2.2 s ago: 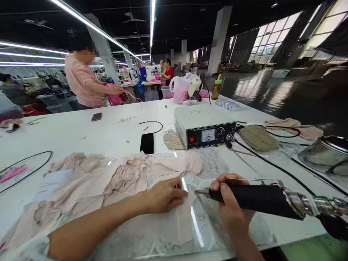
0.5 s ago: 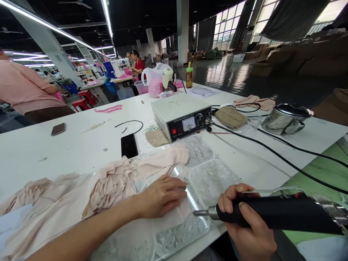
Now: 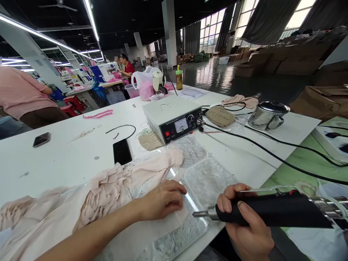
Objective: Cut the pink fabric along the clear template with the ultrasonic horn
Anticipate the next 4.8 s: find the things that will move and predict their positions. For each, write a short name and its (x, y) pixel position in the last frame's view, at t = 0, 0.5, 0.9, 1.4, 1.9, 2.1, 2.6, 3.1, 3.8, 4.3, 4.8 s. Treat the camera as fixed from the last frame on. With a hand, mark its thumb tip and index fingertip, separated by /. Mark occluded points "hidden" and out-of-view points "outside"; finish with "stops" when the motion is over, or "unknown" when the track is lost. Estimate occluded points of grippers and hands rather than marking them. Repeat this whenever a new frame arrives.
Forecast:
black ultrasonic horn with metal tip: (273, 211) (269, 207) (250, 196) (254, 196) (262, 199) (260, 198) (256, 198) (259, 204) (263, 207) (266, 210) (267, 211)
right hand: (243, 200)/(238, 193) (242, 198)/(237, 190) (226, 191)/(221, 184) (231, 192)/(227, 185) (237, 192)/(232, 186) (236, 192)/(231, 185) (232, 191)/(229, 184) (233, 194)/(230, 187) (234, 198)/(231, 190) (235, 197)/(233, 191) (236, 199)/(233, 193)

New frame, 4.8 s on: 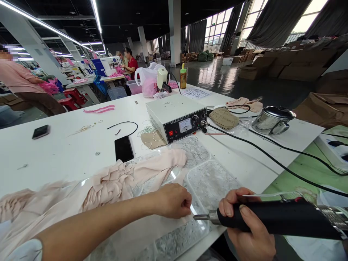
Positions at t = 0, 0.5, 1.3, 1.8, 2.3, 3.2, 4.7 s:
black ultrasonic horn with metal tip: (276, 217) (279, 220) (274, 220) (273, 221) (274, 222) (272, 218) (288, 226)
single flat pale pink fabric piece: (158, 228) (158, 228) (157, 230) (157, 230) (157, 230) (157, 230) (165, 230)
right hand: (244, 203)/(240, 197) (246, 204)/(243, 197) (239, 206)/(238, 200) (233, 207)/(237, 206) (233, 207)/(237, 210) (233, 201)/(237, 207) (243, 206)/(244, 211)

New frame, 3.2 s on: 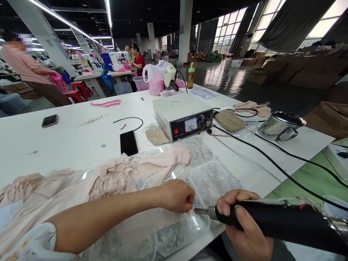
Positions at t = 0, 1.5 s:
black ultrasonic horn with metal tip: (277, 219) (293, 229)
single flat pale pink fabric piece: (159, 222) (167, 222)
right hand: (238, 200)/(241, 206) (247, 206)/(248, 211)

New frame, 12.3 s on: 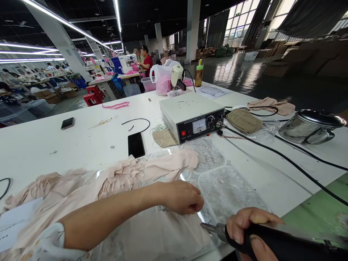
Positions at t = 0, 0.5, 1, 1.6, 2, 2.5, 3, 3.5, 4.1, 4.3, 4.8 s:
black ultrasonic horn with metal tip: hidden hidden (272, 235) (266, 232) (268, 234) (264, 226) (260, 218) (260, 208) (261, 206) (257, 205) (261, 223)
single flat pale pink fabric piece: (171, 235) (172, 235) (173, 235) (173, 235) (173, 235) (184, 240) (185, 241) (177, 243) (174, 242) (174, 242) (178, 242)
left hand: (192, 210)/(192, 214) (193, 207)/(192, 212) (193, 208)/(193, 212) (193, 208)/(194, 212) (193, 208)/(194, 212) (180, 231)/(184, 231) (185, 232)/(187, 230) (187, 233)/(191, 216) (187, 235)/(190, 218) (187, 235)/(190, 221) (187, 234)/(191, 221)

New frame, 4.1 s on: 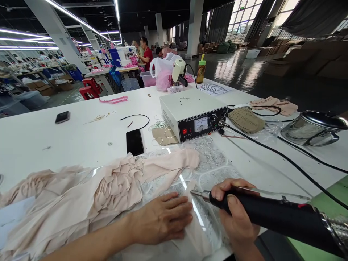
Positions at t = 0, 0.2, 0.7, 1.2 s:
black ultrasonic horn with metal tip: (269, 213) (265, 211) (270, 232) (275, 230)
single flat pale pink fabric piece: (174, 245) (174, 245) (178, 245) (182, 241)
right hand: (228, 191)/(232, 188) (226, 190)/(231, 186) (259, 223)/(253, 215) (254, 214)/(254, 210)

